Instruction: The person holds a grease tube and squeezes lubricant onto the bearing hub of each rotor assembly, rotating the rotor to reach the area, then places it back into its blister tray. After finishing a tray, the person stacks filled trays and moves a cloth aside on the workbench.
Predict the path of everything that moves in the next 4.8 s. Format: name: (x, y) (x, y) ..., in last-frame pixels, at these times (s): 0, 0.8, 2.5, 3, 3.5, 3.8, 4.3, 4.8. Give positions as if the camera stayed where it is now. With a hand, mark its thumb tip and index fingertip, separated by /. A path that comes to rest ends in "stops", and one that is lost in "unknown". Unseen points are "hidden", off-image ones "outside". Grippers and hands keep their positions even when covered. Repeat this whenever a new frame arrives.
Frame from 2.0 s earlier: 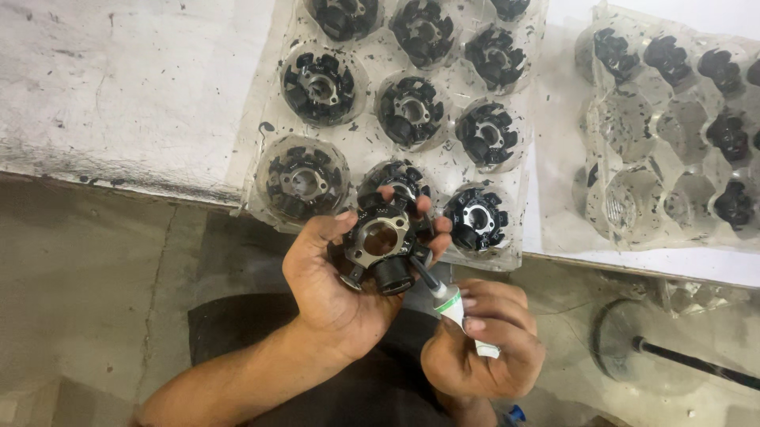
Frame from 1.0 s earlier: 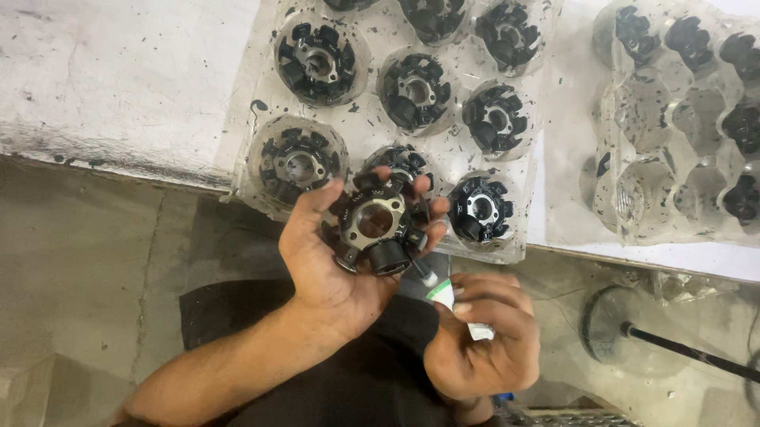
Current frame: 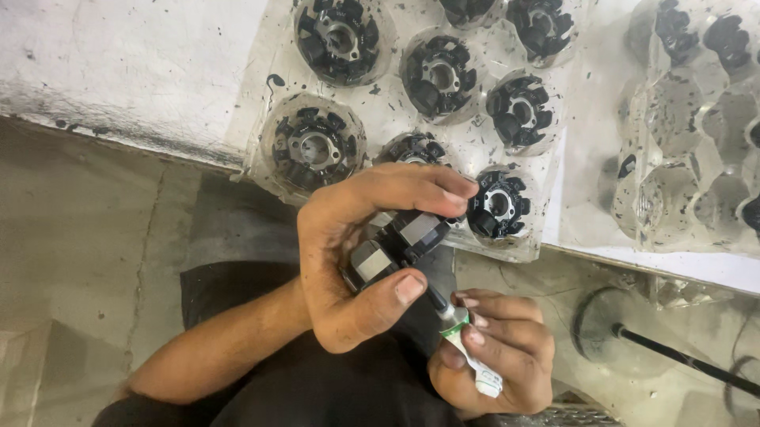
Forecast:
white grease tube with nozzle: (461, 336) (464, 327) (515, 250) (522, 250) (523, 251) (512, 256) (469, 286) (469, 309)
black rotor assembly: hidden hidden hidden hidden hidden (560, 14) (400, 134) (405, 212)
left hand: (410, 278)/(442, 205) (413, 283)/(445, 223) unknown
right hand: (454, 328)/(471, 328) (470, 320)/(476, 326) (512, 252)/(529, 255) (523, 250)/(539, 255) (523, 252)/(536, 258) (504, 258)/(528, 268) (467, 286)/(492, 298) (469, 297)/(494, 330)

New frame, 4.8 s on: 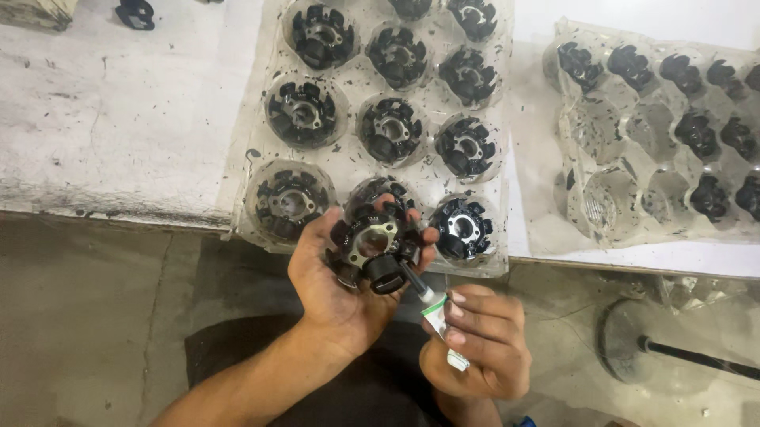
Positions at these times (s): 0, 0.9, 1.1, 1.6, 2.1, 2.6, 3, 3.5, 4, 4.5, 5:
white grease tube with nozzle: (437, 316) (444, 321) (443, 319) (463, 328) (451, 332) (451, 325) (452, 324) (462, 341) (516, 283) (508, 275) (511, 279)
black rotor assembly: (374, 243) (383, 254) (383, 253) (381, 238) (386, 271) (390, 266) (391, 260) (373, 231) (390, 156) hidden hidden
left hand: (329, 209)/(385, 202) (346, 219)/(397, 212) (345, 215)/(398, 208) (385, 244)/(404, 185) (407, 292)/(418, 232) (411, 287)/(421, 229) (413, 278)/(419, 223) (347, 208)/(379, 185) (385, 111)/(407, 111) unknown
right hand: (437, 306)/(460, 330) (440, 315)/(461, 333) (440, 310)/(461, 327) (453, 328)/(489, 351) (444, 325)/(481, 353) (452, 320)/(478, 346) (457, 314)/(481, 345) (450, 340)/(495, 365) (513, 283)/(537, 302) (505, 276)/(527, 290) (519, 284)/(537, 293)

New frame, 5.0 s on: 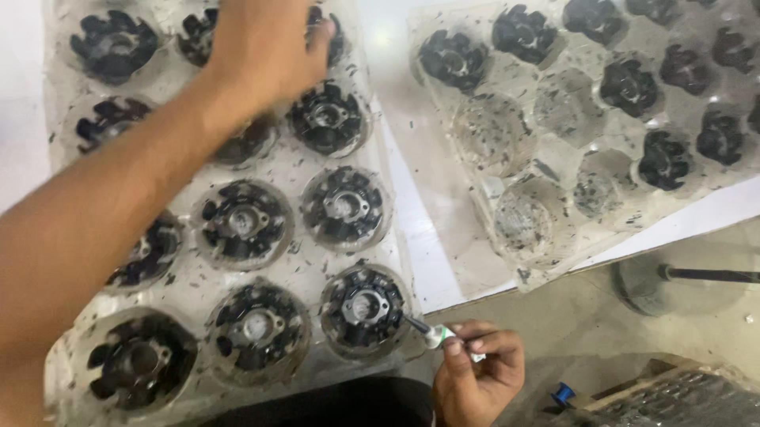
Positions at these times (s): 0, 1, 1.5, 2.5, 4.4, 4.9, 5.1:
white grease tube with nozzle: (444, 339) outside outside hidden hidden hidden hidden
full blister tray of rotors: (237, 140) (237, 140) (237, 140) (244, 123) outside outside outside
left hand: (332, 80)/(326, 53) outside outside (289, 394)/(261, 380) unknown
right hand: (454, 343)/(477, 349) outside (420, 353)/(436, 367) outside outside outside outside

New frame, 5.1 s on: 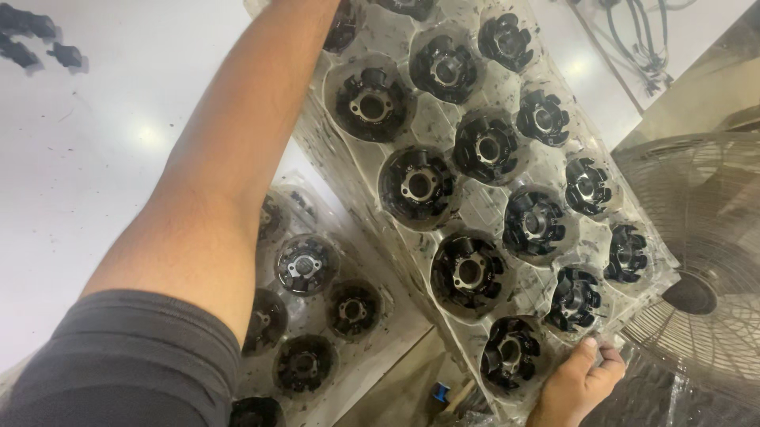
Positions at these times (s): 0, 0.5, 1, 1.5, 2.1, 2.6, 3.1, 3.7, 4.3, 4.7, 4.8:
full blister tray of rotors: (486, 148) (458, 158) stops
partly filled blister tray of rotors: (285, 326) (285, 326) (285, 326) (234, 328) (237, 327) (222, 335) (229, 297) (271, 291) (304, 274) (295, 281) (299, 276)
right hand: (590, 343)/(599, 340) (609, 321)/(626, 322) (325, 248)/(345, 228) (351, 202)/(367, 193) (362, 208)/(382, 211) (327, 178)/(344, 177) (280, 157)/(293, 141) (378, 284)/(392, 273) (432, 364)/(441, 360) (428, 362)/(433, 361) (417, 373)/(427, 363)

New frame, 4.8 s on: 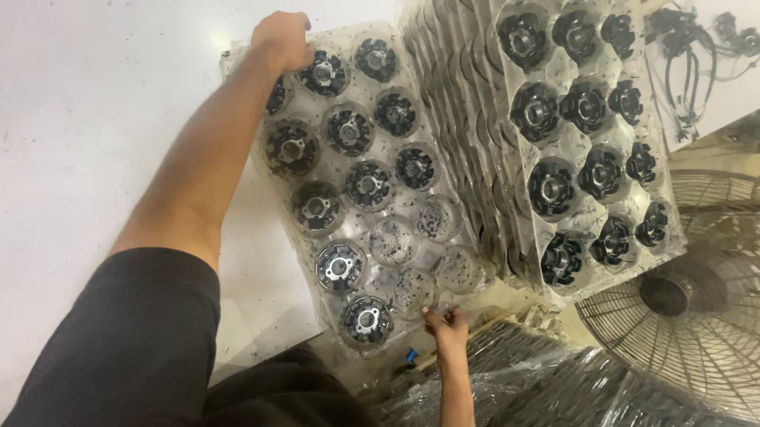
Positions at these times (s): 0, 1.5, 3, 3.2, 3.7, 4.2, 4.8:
partly filled blister tray of rotors: (367, 186) (124, 227) (91, 236) stops
left hand: (309, 59)/(304, 31) (52, 49)/(65, 11) outside outside outside outside outside
right hand: (428, 309)/(437, 305) (250, 370)/(267, 354) (121, 399)/(141, 365) outside/(59, 390) outside outside outside

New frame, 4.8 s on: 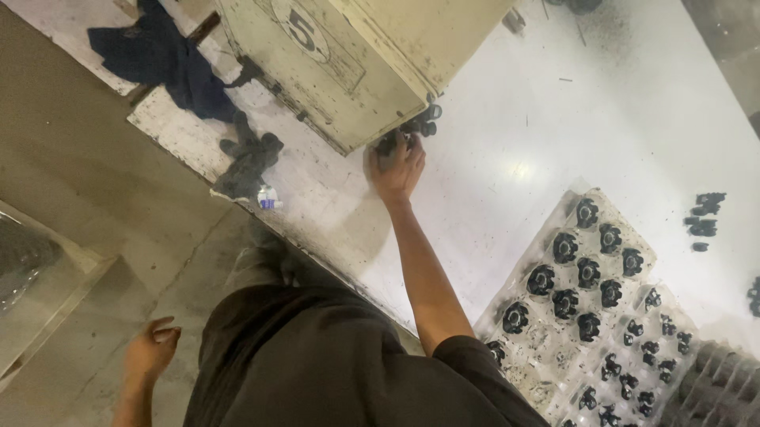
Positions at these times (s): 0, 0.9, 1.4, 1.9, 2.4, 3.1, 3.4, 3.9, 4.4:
handful of small black parts: (393, 144) (353, 217) (149, 11) outside outside stops
handful of small black parts: hidden hidden hidden hidden hidden hidden (405, 131) (400, 188) (219, 186)
left hand: (185, 321)/(174, 309) (12, 249)/(9, 239) (1, 211)/outside outside outside (112, 139)/(111, 125) (101, 152)/(101, 140) (99, 145)/(102, 132) (39, 103)/(48, 94)
right hand: (370, 147)/(400, 123) (367, 196)/(357, 201) outside outside (103, 59)/(110, 42) (388, 164)/(443, 154) (380, 138)/(419, 109) (395, 174)/(402, 179) (220, 172)/(225, 168)

